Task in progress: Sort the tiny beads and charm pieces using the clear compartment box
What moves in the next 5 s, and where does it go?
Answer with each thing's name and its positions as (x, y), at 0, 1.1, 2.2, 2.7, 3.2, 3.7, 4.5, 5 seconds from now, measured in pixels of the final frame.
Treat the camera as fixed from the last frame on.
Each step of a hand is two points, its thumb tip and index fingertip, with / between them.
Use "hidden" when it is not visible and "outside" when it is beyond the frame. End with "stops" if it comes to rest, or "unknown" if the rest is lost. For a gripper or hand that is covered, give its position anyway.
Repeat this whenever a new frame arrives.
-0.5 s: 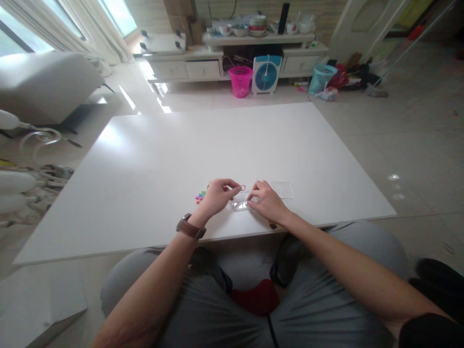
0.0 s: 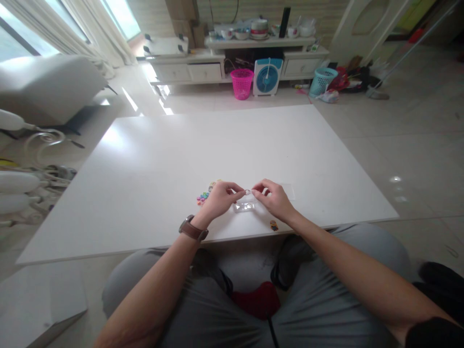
small pale ring charm: (248, 192) (251, 204) hidden hidden hidden hidden hidden hidden
small pale ring charm: hidden hidden (227, 192) (227, 192) (226, 194) (228, 194) (245, 197) (250, 206)
left hand: (247, 192)/(245, 196) (244, 192)/(244, 194) (216, 180)/(219, 179) (219, 190)/(221, 190) (222, 189)/(224, 194) (225, 191)/(224, 196) (242, 199)/(243, 201) (226, 193)/(229, 195)
right hand: (252, 191)/(253, 193) (251, 203)/(252, 206) (251, 205)/(250, 208) (252, 205)/(250, 207) (250, 204)/(249, 206) (251, 204)/(249, 207) (248, 200)/(246, 202) (251, 204)/(253, 208)

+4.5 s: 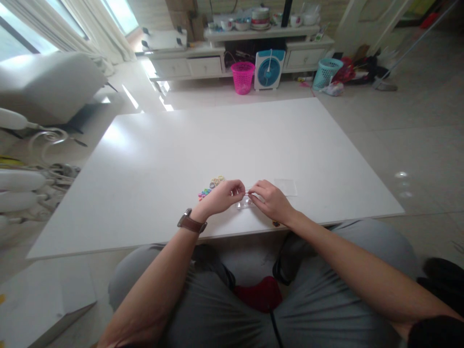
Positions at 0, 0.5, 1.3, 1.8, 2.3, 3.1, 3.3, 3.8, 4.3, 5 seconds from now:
small pale ring charm: (246, 192) (251, 201) hidden hidden hidden hidden hidden hidden hidden hidden
small pale ring charm: hidden hidden (230, 192) (231, 192) (246, 194) (250, 202) (252, 201) hidden hidden hidden
left hand: (243, 194)/(244, 197) (227, 189)/(230, 191) (226, 192)/(229, 196) (227, 192)/(228, 197) (243, 196)/(243, 199) (224, 183)/(225, 187) (223, 183)/(224, 186) (218, 185)/(218, 188) (216, 187)/(219, 188) (227, 187)/(226, 190)
right hand: (249, 196)/(247, 197) (252, 199)/(254, 204) (251, 202)/(248, 206) (251, 199)/(250, 202) (248, 198)/(245, 196) (251, 203)/(252, 206) stops

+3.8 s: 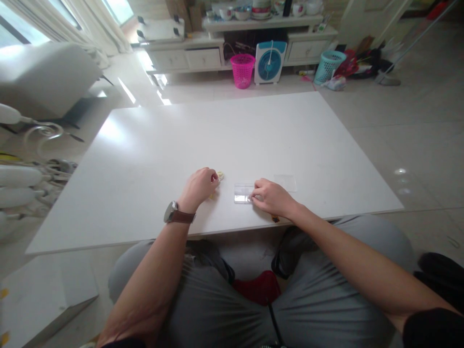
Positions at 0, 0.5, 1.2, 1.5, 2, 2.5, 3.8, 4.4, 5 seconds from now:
small silvery ring charm: hidden hidden (227, 185) (241, 183) (249, 188) (248, 191) (248, 192) (250, 189) (251, 189)
left hand: (216, 181)/(217, 183) (214, 182)/(217, 183) (225, 183)/(224, 186) (241, 184)/(239, 189) (250, 191)/(246, 197) (251, 192)/(246, 198) (252, 192)/(248, 198) (250, 187)/(248, 193) (254, 192)/(247, 193)
right hand: (252, 198)/(253, 202) (251, 196)/(253, 200) (251, 196)/(251, 199) (248, 192)/(247, 189) (250, 189)/(249, 191) (251, 192)/(249, 194) (253, 194)/(250, 196) (252, 191)/(252, 192) (252, 188)/(253, 190)

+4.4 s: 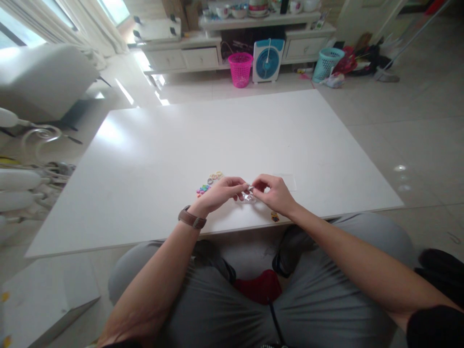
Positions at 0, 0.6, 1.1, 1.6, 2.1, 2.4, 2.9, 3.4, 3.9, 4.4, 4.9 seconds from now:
small gold-rimmed ring charm: hidden hidden (242, 183) (244, 186) (242, 183) (237, 177) (239, 178) (238, 178) (240, 179) (246, 185) (248, 191)
left hand: (250, 187)/(248, 193) (255, 192)/(247, 193) (252, 190)/(245, 193) (251, 194)/(244, 196) (248, 190)/(247, 192) (241, 178)/(242, 183) (242, 178)/(243, 185) (242, 179)/(243, 186) (242, 180)/(244, 186) (247, 187)/(248, 195) (249, 191)/(249, 200)
right hand: (252, 190)/(252, 192) (253, 188)/(253, 190) (250, 190)/(252, 190) (250, 195)/(251, 195) (250, 193)/(254, 193) (254, 196)/(256, 199) (252, 196)/(254, 197) (253, 198)/(254, 198) (251, 200)/(250, 199) (251, 187)/(247, 187) (250, 191)/(250, 193)

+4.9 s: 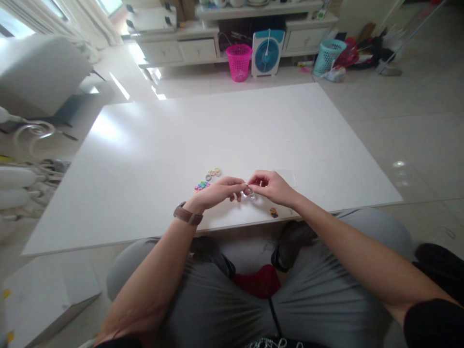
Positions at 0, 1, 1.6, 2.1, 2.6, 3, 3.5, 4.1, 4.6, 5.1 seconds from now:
left hand: (248, 187)/(248, 197) (245, 183)/(247, 193) (252, 186)/(248, 182) (251, 183)/(245, 182) (250, 181)/(245, 176) (238, 172)/(237, 172) (238, 173)/(238, 172) (238, 173)/(238, 172) (238, 172)/(238, 172) (215, 164)/(216, 163)
right hand: (249, 187)/(249, 189) (251, 192)/(256, 194) (253, 184)/(255, 186) (252, 182)/(254, 185) (249, 179)/(254, 180) (251, 188)/(252, 189) (250, 194)/(247, 197) stops

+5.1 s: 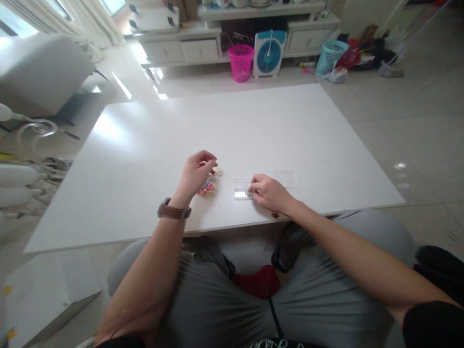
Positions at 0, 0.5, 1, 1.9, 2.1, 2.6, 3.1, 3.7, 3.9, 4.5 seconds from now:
left hand: (215, 163)/(216, 162) (208, 176)/(209, 176) (215, 174)/(218, 170) (218, 175)/(220, 176) (217, 175)/(218, 173) (217, 173)/(218, 173) (217, 167)/(220, 168) (217, 170)/(218, 173) (216, 173)/(218, 176) (216, 175)/(217, 179)

